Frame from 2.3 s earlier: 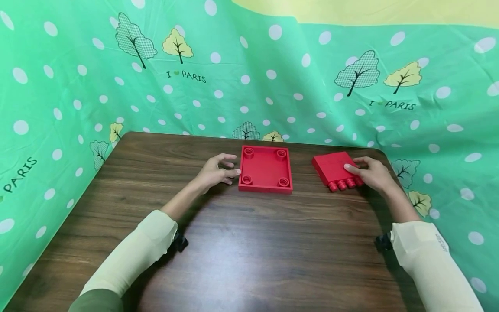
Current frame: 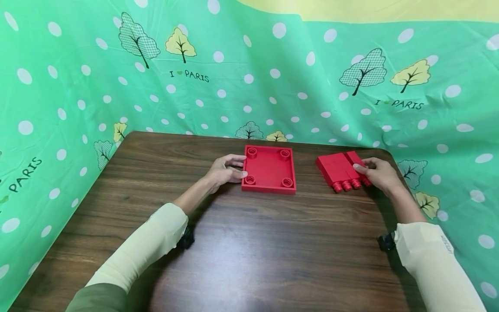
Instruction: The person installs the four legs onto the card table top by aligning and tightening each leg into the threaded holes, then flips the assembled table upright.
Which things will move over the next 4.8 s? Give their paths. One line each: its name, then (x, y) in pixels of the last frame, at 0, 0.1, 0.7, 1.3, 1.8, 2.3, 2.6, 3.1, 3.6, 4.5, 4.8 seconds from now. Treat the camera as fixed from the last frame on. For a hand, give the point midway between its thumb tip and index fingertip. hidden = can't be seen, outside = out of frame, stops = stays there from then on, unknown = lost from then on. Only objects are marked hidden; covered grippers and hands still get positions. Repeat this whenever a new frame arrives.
red square table leg with threaded tip: (358, 166) (358, 166) (360, 164) (361, 158) (352, 150) (337, 148) (330, 150) (321, 149) (316, 149) (300, 146) (296, 145)
right hand: (370, 163) (370, 163) (373, 164) (371, 158) (361, 148) (347, 146) (340, 147) (332, 146) (324, 146) (310, 142) (305, 141)

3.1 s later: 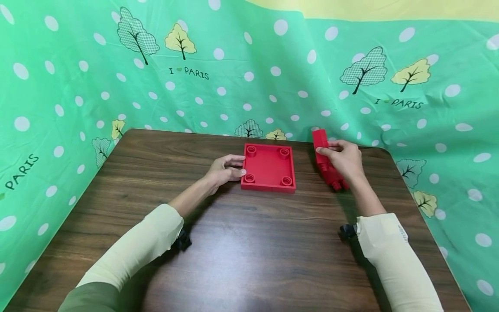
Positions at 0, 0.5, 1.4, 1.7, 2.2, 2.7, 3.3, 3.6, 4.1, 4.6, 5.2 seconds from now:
red square table leg with threaded tip: (321, 147) (316, 148) (300, 144) (296, 143) (289, 141) (282, 141) (274, 139) (272, 138) (268, 136) (263, 134) (255, 136)
right hand: (331, 145) (324, 145) (310, 141) (304, 140) (297, 138) (291, 137) (285, 136) (283, 135) (280, 134) (274, 133) (265, 134)

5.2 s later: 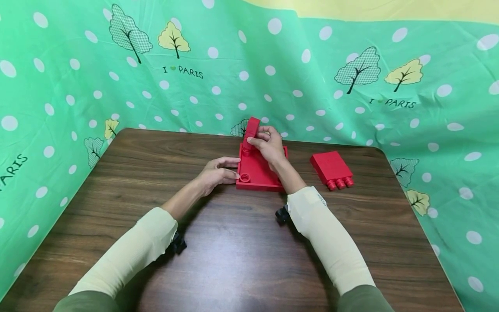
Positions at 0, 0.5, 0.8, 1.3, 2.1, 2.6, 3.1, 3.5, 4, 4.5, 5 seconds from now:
right hand: (260, 133) (257, 134) (257, 136) (253, 136) (257, 138) (257, 137) (255, 140) stops

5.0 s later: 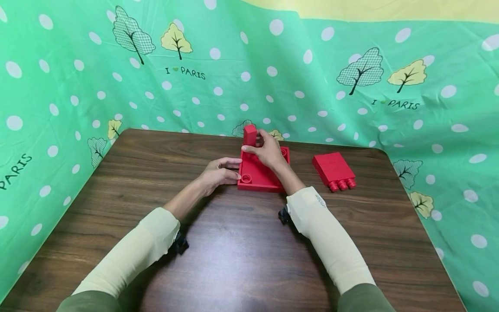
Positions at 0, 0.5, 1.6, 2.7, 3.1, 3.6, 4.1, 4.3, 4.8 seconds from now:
right hand: (255, 141) (257, 141) (259, 143) (284, 146) (296, 147) (310, 147) (332, 148) (342, 151) (354, 159)

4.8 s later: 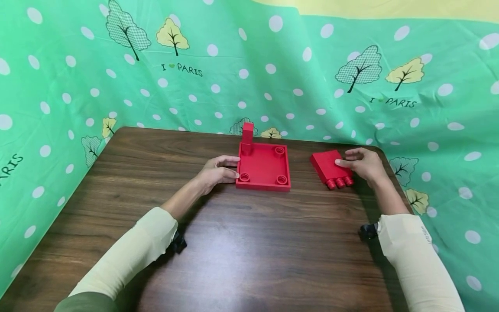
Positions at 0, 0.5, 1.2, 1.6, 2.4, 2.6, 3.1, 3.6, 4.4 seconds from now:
red square table leg with threaded tip: (340, 166) (341, 165) (345, 166) (345, 164) (341, 159) (339, 155) (329, 149) (316, 146) (300, 144)
right hand: (352, 157) (353, 159) (357, 160) (355, 160) (351, 153) (348, 149) (337, 142) (324, 139) (309, 138)

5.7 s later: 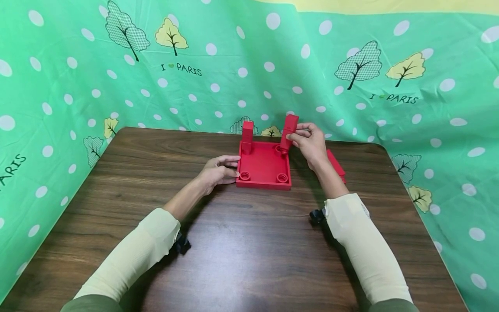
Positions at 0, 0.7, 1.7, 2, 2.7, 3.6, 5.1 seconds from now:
right hand: (299, 129) (296, 133) (291, 137) stops

